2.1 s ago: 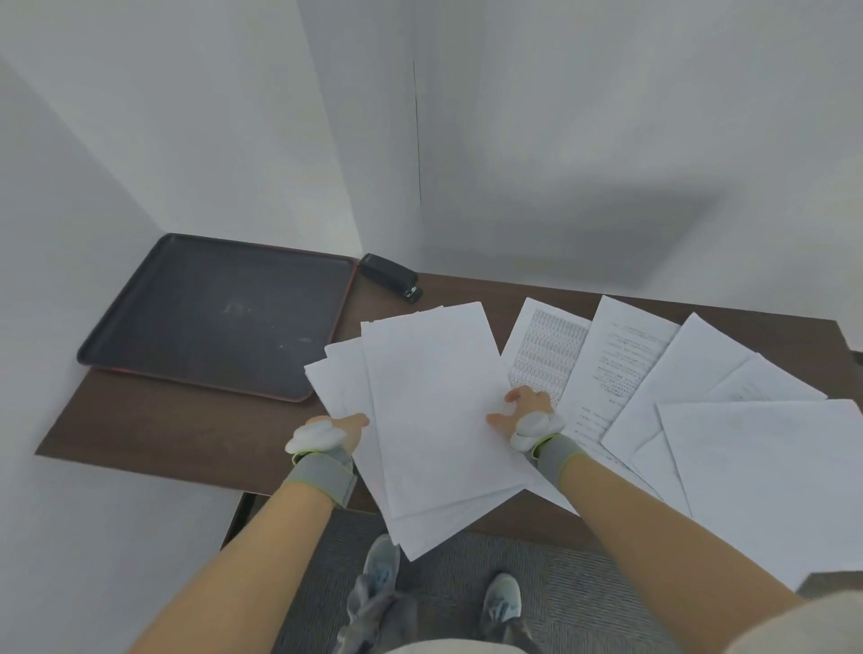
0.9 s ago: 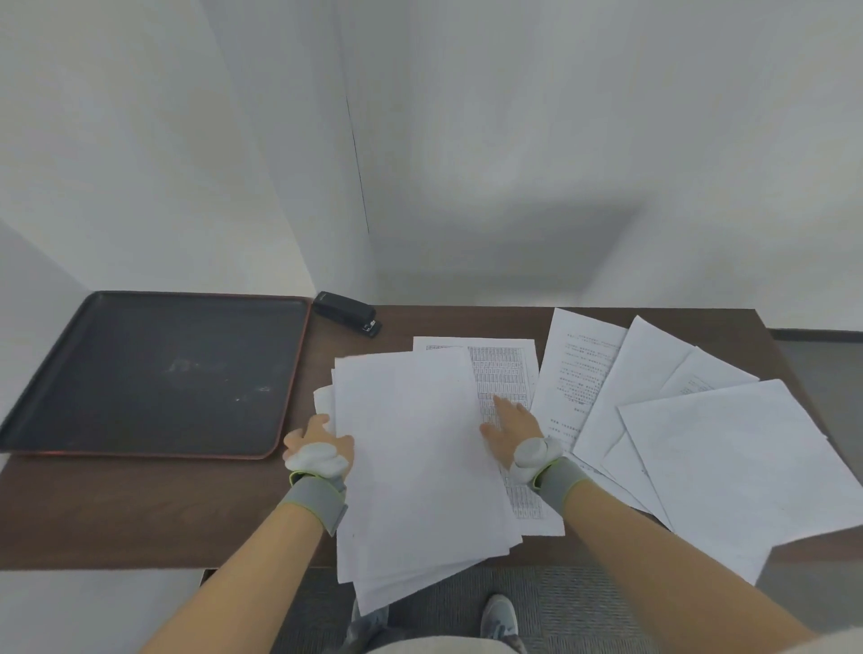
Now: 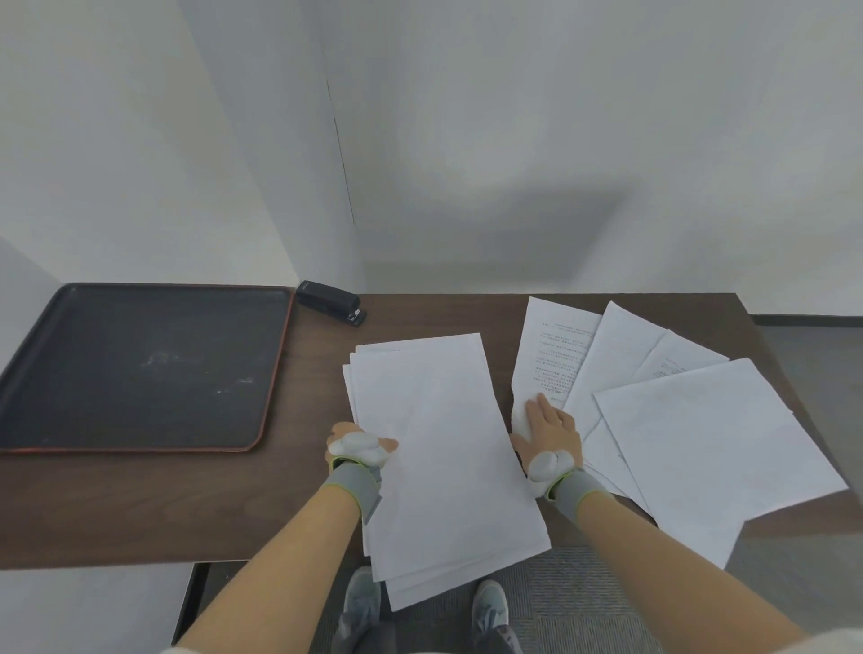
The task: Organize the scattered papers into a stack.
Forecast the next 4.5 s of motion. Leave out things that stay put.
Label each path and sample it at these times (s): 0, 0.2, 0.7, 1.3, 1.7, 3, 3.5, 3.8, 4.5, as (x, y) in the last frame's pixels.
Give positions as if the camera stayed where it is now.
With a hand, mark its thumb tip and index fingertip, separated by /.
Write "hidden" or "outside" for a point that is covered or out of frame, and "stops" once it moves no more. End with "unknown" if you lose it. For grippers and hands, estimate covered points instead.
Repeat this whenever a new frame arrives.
stack of white papers: (442, 461) (445, 460) (427, 372) (409, 324) (418, 325) (396, 419) stops
left hand: (392, 441)/(347, 435) (387, 436)/(386, 438) (389, 362)/(387, 337) (358, 319)/(337, 292) (383, 349)/(368, 326) (356, 407)/(352, 399) (432, 383)/(413, 356) (556, 395)/(531, 360) (569, 401)/(536, 384)
right hand: (511, 431)/(529, 400) (510, 431)/(525, 396) (478, 371)/(506, 354) (459, 306)/(466, 283) (459, 328)/(464, 313) (443, 401)/(458, 398) (616, 397)/(625, 389) (692, 439)/(729, 424) (702, 412)/(728, 412)

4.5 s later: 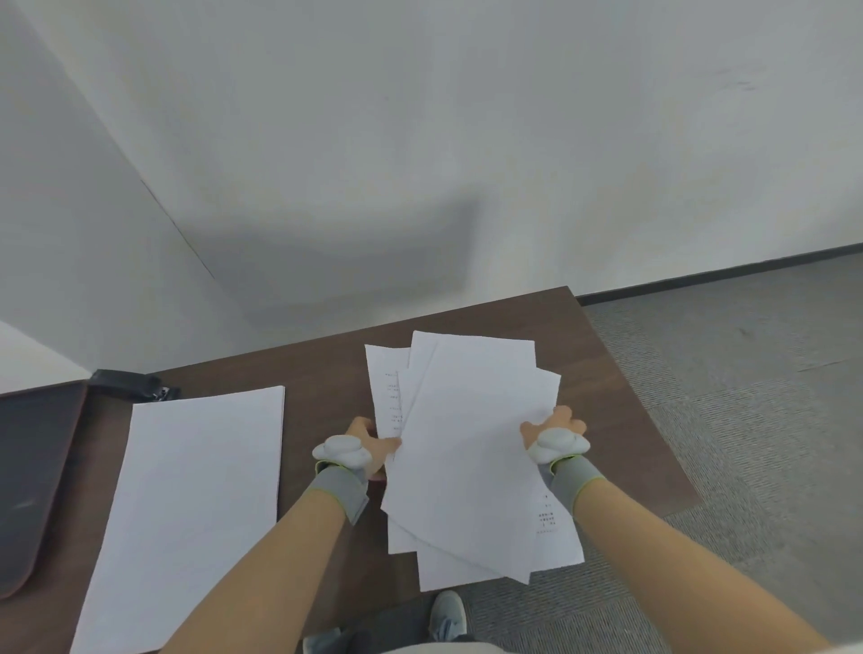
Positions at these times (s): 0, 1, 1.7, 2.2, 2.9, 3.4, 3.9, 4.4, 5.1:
stack of white papers: (191, 510) (191, 510) (191, 510) (191, 510) (191, 510) (215, 513) (234, 438) (197, 381) (229, 391)
bunch of white paper sheets: (472, 456) (378, 363) (393, 371) (321, 383) (202, 502) hidden hidden hidden hidden
left hand: (397, 442)/(372, 427) (339, 386)/(324, 349) (357, 402)/(337, 375) (274, 384)/(265, 370) (139, 491)/(140, 492) (185, 476)/(157, 474) (198, 410)/(192, 396) (179, 386)/(167, 356) (206, 419)/(204, 388)
right hand: (529, 422)/(559, 415) (446, 323)/(439, 321) (432, 383)/(436, 358) (369, 365)/(376, 348) (275, 449)/(306, 439) (272, 441)/(313, 440) (281, 402)/(300, 392) (264, 360)/(278, 331) (287, 407)/(283, 385)

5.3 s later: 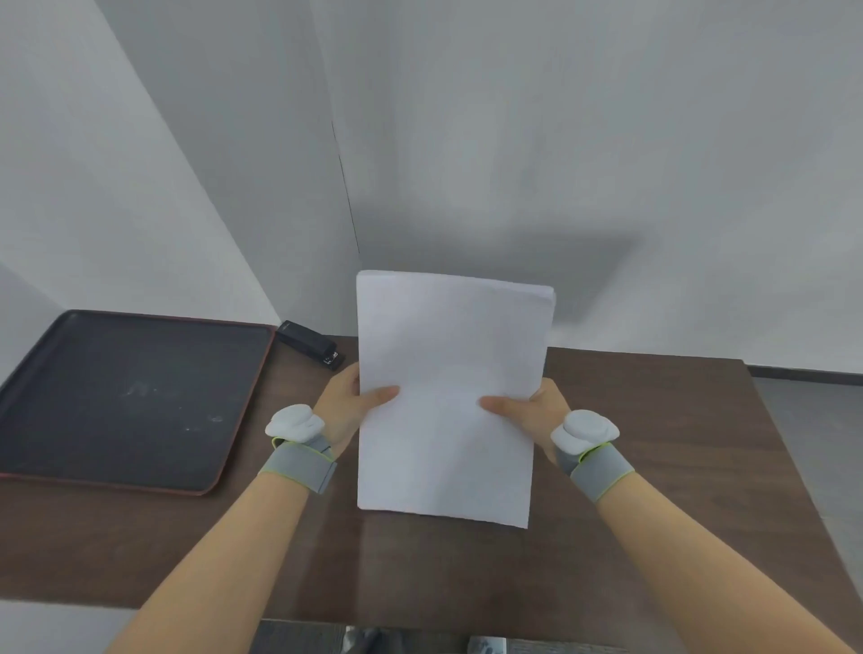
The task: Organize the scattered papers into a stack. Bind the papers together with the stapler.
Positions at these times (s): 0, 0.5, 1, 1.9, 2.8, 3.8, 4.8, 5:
stack of white papers: (450, 396) (439, 425) (412, 418) (426, 440) (437, 449) (437, 454) (433, 445) (432, 447)
black stapler: (310, 344) (310, 344) (310, 344) (334, 370) (343, 375) stops
left hand: (397, 394)/(397, 368) (397, 409)/(390, 393) (305, 341)/(306, 313) (335, 379)/(333, 364) (344, 385)/(341, 372) (374, 388)/(345, 372) (374, 384)/(349, 376) (386, 382)/(351, 372)
right hand: (478, 404)/(482, 392) (470, 410)/(477, 403) (441, 404)/(450, 399) (454, 423)/(461, 419) (464, 432)/(472, 425) (467, 434)/(473, 429) (459, 423)/(468, 418) (458, 427)/(470, 423)

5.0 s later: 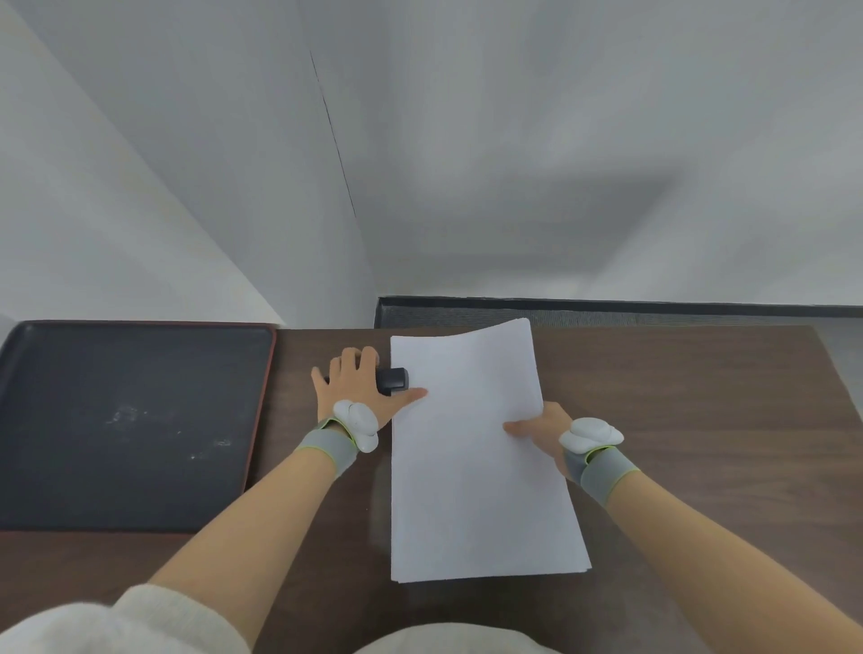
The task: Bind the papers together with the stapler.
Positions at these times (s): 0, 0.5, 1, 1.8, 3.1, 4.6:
left hand: (418, 384)/(375, 371) (409, 339)/(395, 316) (409, 338)/(396, 303) (398, 355)/(402, 307) (359, 331)/(350, 301) (372, 352)/(376, 318)
right hand: (504, 428)/(513, 417) (502, 425)/(503, 415) (474, 383)/(485, 345) (469, 373)/(479, 356) (393, 326)/(406, 315) (400, 356)/(397, 327)

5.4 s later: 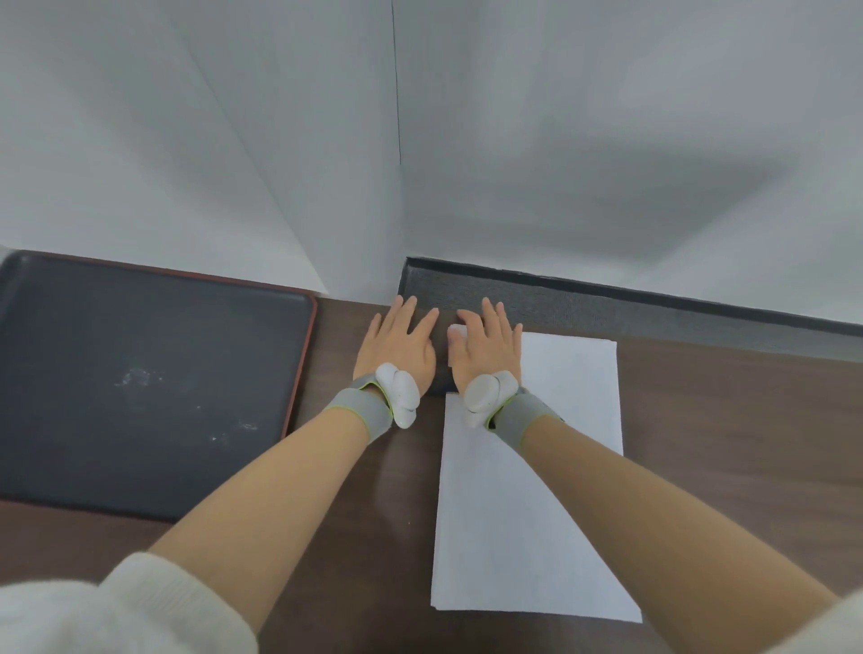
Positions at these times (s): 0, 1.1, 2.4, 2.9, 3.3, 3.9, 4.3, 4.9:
black stapler: (440, 380) (428, 461) (408, 523) (415, 523) (419, 524) (416, 525) (409, 524) (419, 521)
left hand: (423, 338)/(432, 303) (433, 466)/(442, 438) (486, 456)/(474, 402) (482, 456)/(475, 398) (483, 456)/(481, 401) (478, 459)/(479, 402) (471, 447)/(456, 397) (400, 430)/(388, 394)
right hand: (456, 328)/(459, 308) (506, 418)/(523, 371) (565, 458)/(577, 414) (553, 460)/(561, 412) (550, 462)/(558, 414) (555, 462)/(561, 420) (549, 476)/(556, 436) (453, 438)/(462, 412)

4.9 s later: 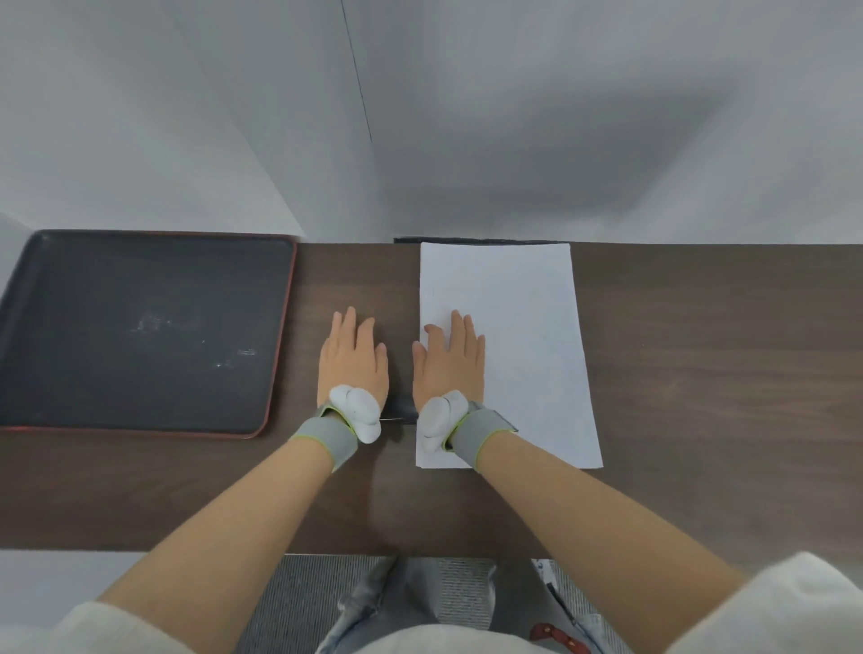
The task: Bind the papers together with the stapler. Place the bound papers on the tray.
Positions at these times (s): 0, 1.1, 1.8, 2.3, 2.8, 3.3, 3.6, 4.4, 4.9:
stack of white papers: (502, 351) (502, 351) (502, 351) (502, 351) (502, 351) (502, 351) (521, 374) (233, 349) (100, 346)
black stapler: (396, 410) (402, 410) (402, 408) (379, 357) (353, 257) (344, 260) stops
left hand: (376, 343)/(364, 318) (386, 364)/(387, 321) (397, 345)/(398, 340) (378, 359)/(385, 333) (343, 263)/(342, 237) (452, 317)/(428, 293) (469, 337)/(456, 330) (141, 365)/(128, 359) (59, 394)/(63, 405)
right hand: (421, 342)/(430, 326) (418, 360)/(408, 345) (461, 336)/(463, 323) (483, 353)/(492, 325) (488, 344)/(493, 320) (496, 344)/(499, 322) (508, 354)/(508, 330) (357, 297)/(379, 291) (195, 355)/(239, 299)

